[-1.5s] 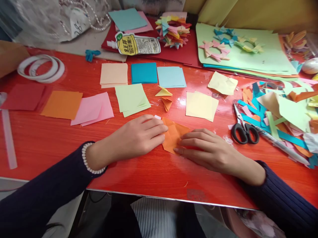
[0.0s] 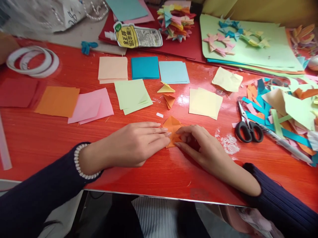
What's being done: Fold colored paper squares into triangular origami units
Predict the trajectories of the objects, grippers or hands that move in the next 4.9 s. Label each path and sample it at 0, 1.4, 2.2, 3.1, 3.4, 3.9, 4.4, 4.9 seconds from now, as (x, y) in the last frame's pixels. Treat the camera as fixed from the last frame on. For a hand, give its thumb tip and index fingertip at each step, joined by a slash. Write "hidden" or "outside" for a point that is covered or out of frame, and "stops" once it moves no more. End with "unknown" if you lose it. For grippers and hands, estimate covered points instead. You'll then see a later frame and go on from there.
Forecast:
orange origami paper: (172, 131) (172, 132) (172, 133) (173, 134) (173, 140) (172, 140) stops
left hand: (152, 143)/(169, 143) (157, 147)/(173, 148) (153, 146)/(168, 143) (156, 149)/(173, 148) (148, 142)/(160, 149) (155, 145)/(165, 145) (154, 149)/(165, 151) (152, 149)/(164, 152)
right hand: (179, 142)/(178, 136) (181, 142)/(177, 129) (179, 141)/(175, 130) (183, 142)/(172, 123) (190, 153)/(176, 144) (182, 152)/(175, 151) (177, 146)/(175, 146) (178, 153)/(172, 155)

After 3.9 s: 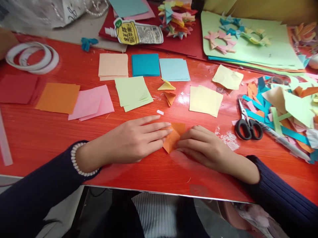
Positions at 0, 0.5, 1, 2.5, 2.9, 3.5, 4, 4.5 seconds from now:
left hand: (155, 142)/(166, 142) (155, 146)/(166, 147) (152, 145)/(164, 149) (154, 151)/(168, 153) (159, 153)/(170, 153) (157, 152)/(169, 153) (155, 152)/(169, 153) (160, 151)/(171, 150)
right hand: (182, 149)/(175, 148) (177, 143)/(175, 143) (178, 150)/(173, 152) (174, 146)/(174, 143) (173, 145)/(175, 136) (177, 141)/(178, 144) (177, 141)/(179, 142) (183, 140)/(184, 135)

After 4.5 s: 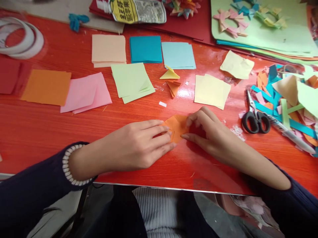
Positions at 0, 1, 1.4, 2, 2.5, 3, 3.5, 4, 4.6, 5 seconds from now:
left hand: (163, 146)/(174, 144) (160, 134)/(167, 134) (158, 131)/(164, 134) (158, 139)/(168, 142) (161, 143)/(169, 143) (155, 145)/(166, 141) (159, 145)/(165, 142) (160, 144)/(165, 144) (159, 146)/(169, 143) (160, 146)/(172, 142)
right hand: (187, 134)/(188, 129) (187, 145)/(177, 144) (181, 136)/(175, 136) (175, 134)/(177, 132) (183, 134)/(183, 129) (181, 135)/(182, 130) (173, 144)/(177, 130) (172, 140)/(176, 129) (180, 138)/(178, 128) (180, 136)/(176, 127)

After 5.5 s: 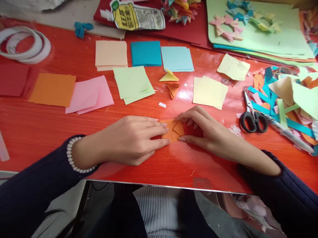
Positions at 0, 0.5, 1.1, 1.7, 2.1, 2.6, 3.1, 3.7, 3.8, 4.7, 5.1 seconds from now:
orange origami paper: (172, 130) (173, 132) (175, 138) (173, 140) (174, 139) (176, 138) stops
left hand: (158, 143)/(169, 141) (155, 145)/(167, 143) (153, 150)/(169, 147) (153, 154)/(170, 149) (154, 154)/(170, 149) (165, 155)/(179, 141) (166, 152)/(175, 139) (161, 147)/(167, 143) (162, 147)/(172, 143) (161, 149)/(168, 144) (158, 149)/(166, 143)
right hand: (182, 137)/(177, 122) (182, 148)/(179, 131) (188, 142)/(180, 130) (184, 153)/(177, 141) (193, 156)/(180, 143) (202, 158)/(194, 138) (193, 154)/(187, 137) (192, 148)/(182, 141) (191, 147)/(182, 140) (186, 154)/(177, 146) (182, 160)/(174, 153)

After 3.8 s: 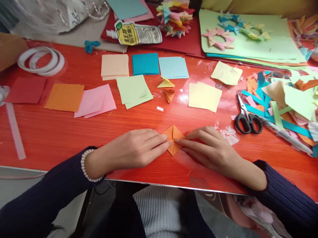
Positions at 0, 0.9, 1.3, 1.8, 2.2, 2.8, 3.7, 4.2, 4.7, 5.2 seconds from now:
orange origami paper: (173, 139) (173, 138) (173, 138) (173, 139) (172, 138) (170, 134) (169, 132) (166, 133) (172, 130) (171, 132)
left hand: (159, 148)/(169, 143) (159, 149)/(165, 145) (156, 149)/(163, 143) (155, 151)/(160, 146) (156, 155)/(156, 151) (160, 142)/(163, 140) (166, 132)/(168, 123) (167, 129)/(168, 128) (170, 130)/(164, 141) (173, 127)/(171, 134)
right hand: (187, 148)/(178, 140) (182, 154)/(173, 146) (178, 160)/(171, 154) (184, 160)/(175, 151) (190, 162)/(177, 150) (184, 142)/(176, 140) (174, 130)/(177, 131) (173, 132)/(171, 132) (176, 130)/(178, 134) (175, 130)/(175, 134)

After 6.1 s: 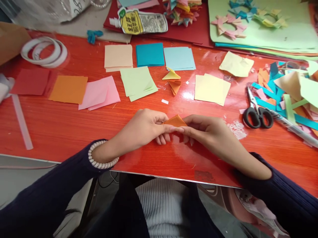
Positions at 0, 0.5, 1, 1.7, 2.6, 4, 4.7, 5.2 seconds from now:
orange origami paper: (176, 122) (178, 127) (174, 132) (173, 133) (172, 131) (174, 131) stops
left hand: (180, 127)/(166, 136) (176, 129)/(173, 141) (162, 136)/(172, 125) (164, 137)/(168, 133) (167, 131)/(169, 129) (166, 132)/(171, 127) (166, 132)/(170, 128) (165, 135)/(168, 130)
right hand: (178, 129)/(180, 134) (183, 133)/(190, 139) (188, 138)/(179, 128) (179, 135)/(176, 135) (179, 129)/(180, 133) (180, 126)/(178, 124) (178, 129)/(177, 125) (178, 129)/(178, 126)

